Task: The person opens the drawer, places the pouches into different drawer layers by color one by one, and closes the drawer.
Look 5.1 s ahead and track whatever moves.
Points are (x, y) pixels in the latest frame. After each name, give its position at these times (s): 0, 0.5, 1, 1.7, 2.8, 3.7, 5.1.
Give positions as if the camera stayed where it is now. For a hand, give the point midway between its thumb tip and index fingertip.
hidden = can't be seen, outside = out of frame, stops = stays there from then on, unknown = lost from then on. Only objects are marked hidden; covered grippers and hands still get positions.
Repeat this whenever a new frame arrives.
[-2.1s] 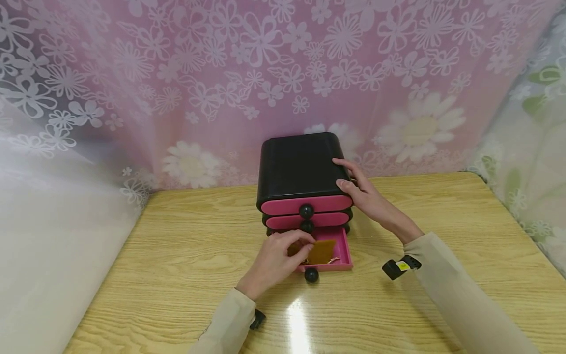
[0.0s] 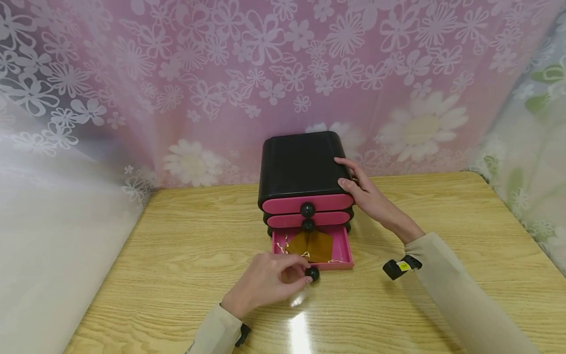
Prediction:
pink drawer with black knob: (312, 257) (312, 257) (312, 257) (312, 252) (310, 244) (310, 238) (309, 234)
left hand: (315, 274) (318, 279) (320, 280) (320, 267) (319, 253) (318, 245) (316, 242)

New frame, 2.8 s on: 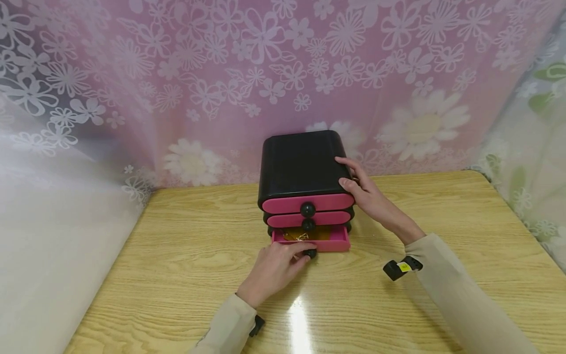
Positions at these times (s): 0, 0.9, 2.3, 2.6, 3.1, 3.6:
pink drawer with black knob: (310, 244) (310, 238) (310, 234) stops

